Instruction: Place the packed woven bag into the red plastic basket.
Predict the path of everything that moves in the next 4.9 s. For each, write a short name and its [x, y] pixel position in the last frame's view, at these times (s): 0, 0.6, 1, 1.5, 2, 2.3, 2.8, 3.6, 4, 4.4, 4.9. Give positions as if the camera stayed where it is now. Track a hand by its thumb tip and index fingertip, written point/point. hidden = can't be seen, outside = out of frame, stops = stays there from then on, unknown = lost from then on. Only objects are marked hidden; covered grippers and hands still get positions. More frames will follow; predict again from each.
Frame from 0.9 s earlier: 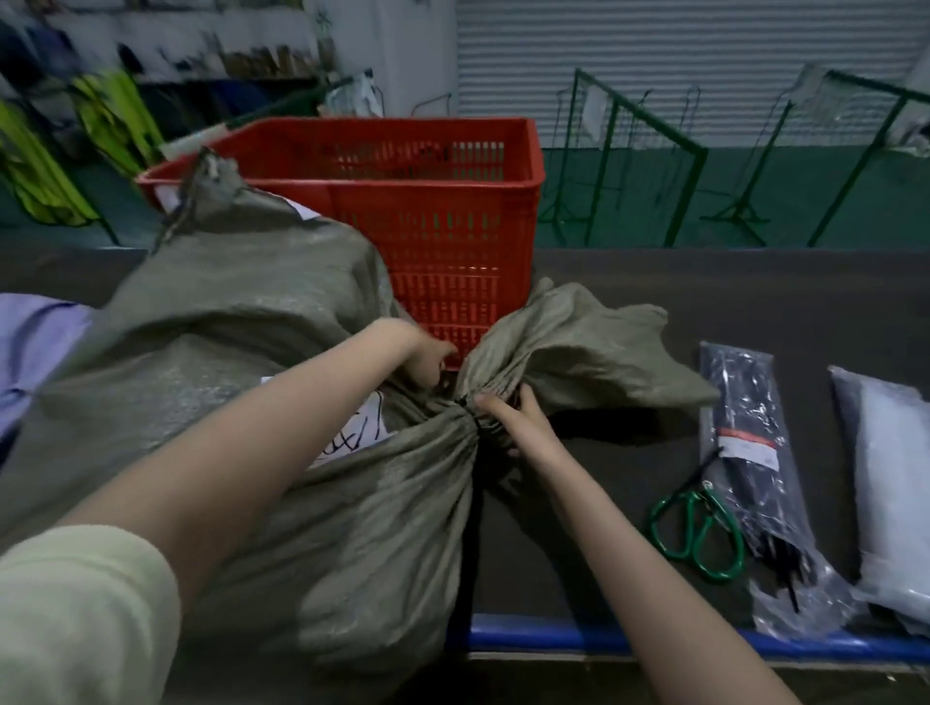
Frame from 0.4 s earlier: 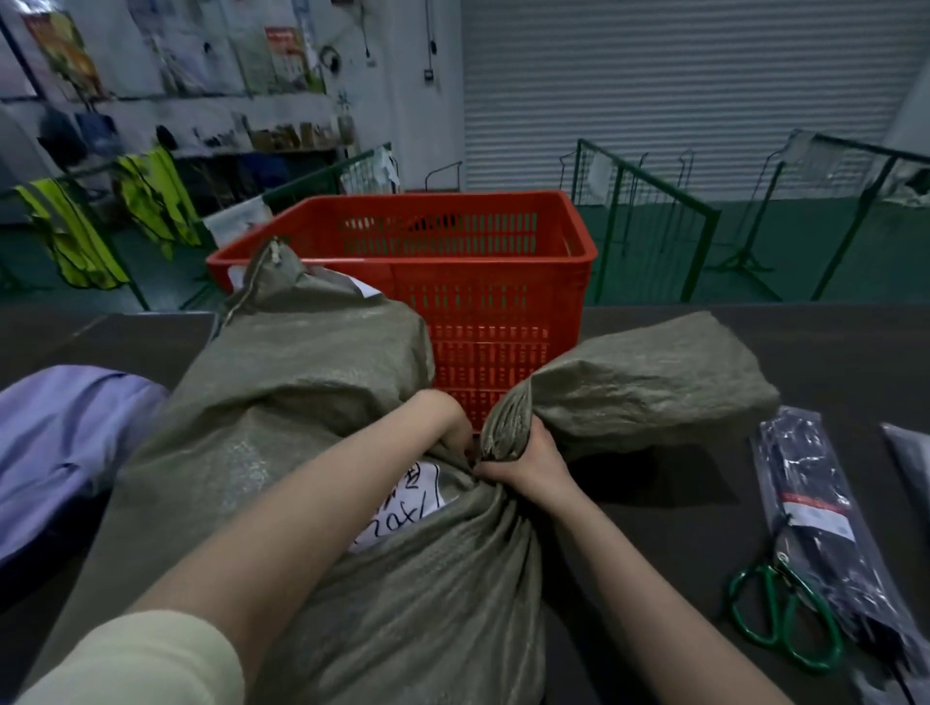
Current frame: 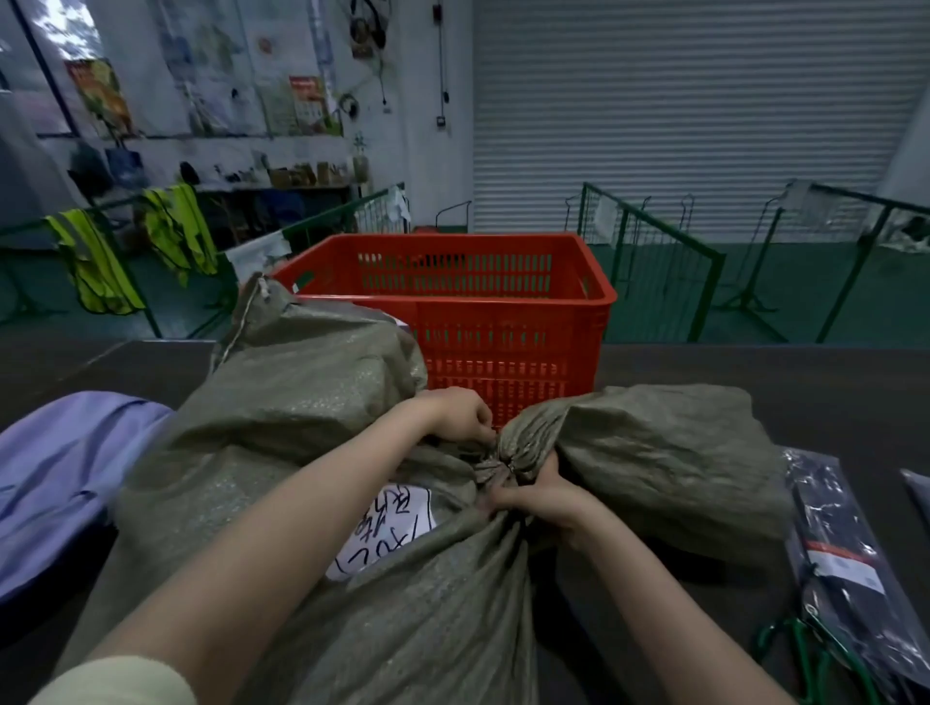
gray-green woven bag: [356, 509] [373, 461] [403, 464] [391, 497] [351, 470] [245, 387] [14, 209] [217, 64] [360, 104] [422, 181] [435, 191]
left hand: [499, 437]/[481, 445] [334, 224]/[313, 242] [313, 310]/[303, 324] [279, 435]/[283, 414] [191, 336]/[210, 311] [12, 190]/[26, 156] outside outside outside [326, 76]/[333, 60] [320, 78]/[326, 62]
right hand: [479, 496]/[541, 443] [384, 295]/[380, 264] [381, 343]/[405, 270] [394, 433]/[434, 343] [394, 290]/[407, 283] [271, 102]/[307, 111] outside outside outside [500, 0]/outside outside

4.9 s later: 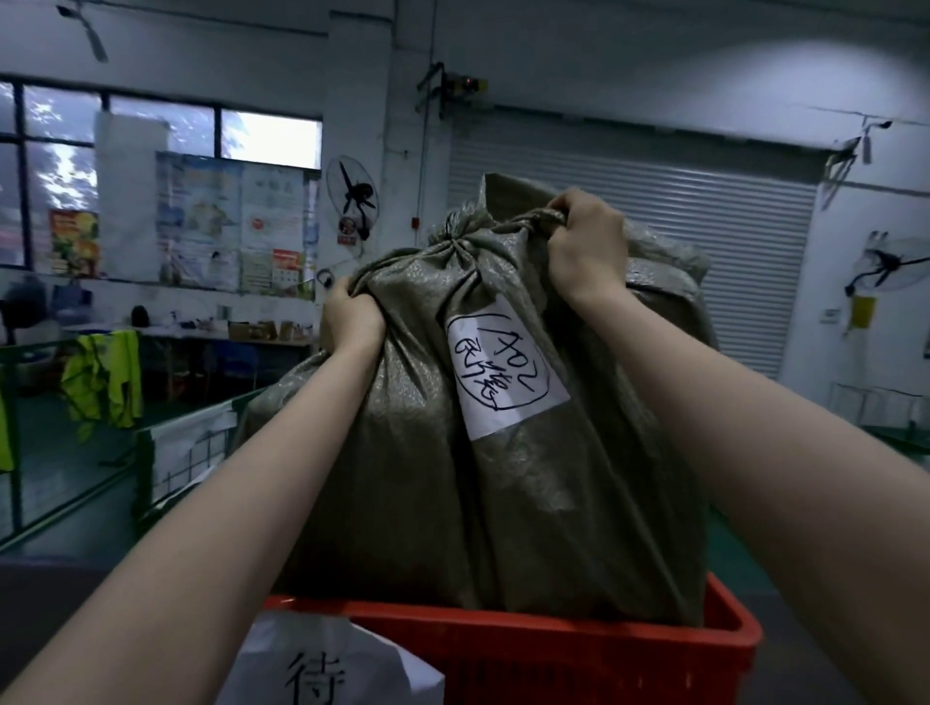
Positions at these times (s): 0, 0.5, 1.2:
gray-green woven bag: [487, 436] [451, 483] [447, 528]
left hand: [357, 292]/[364, 275] [291, 404]/[297, 399] [368, 527]/[354, 524]
right hand: [572, 219]/[552, 208] [450, 316]/[435, 310] [512, 506]/[510, 504]

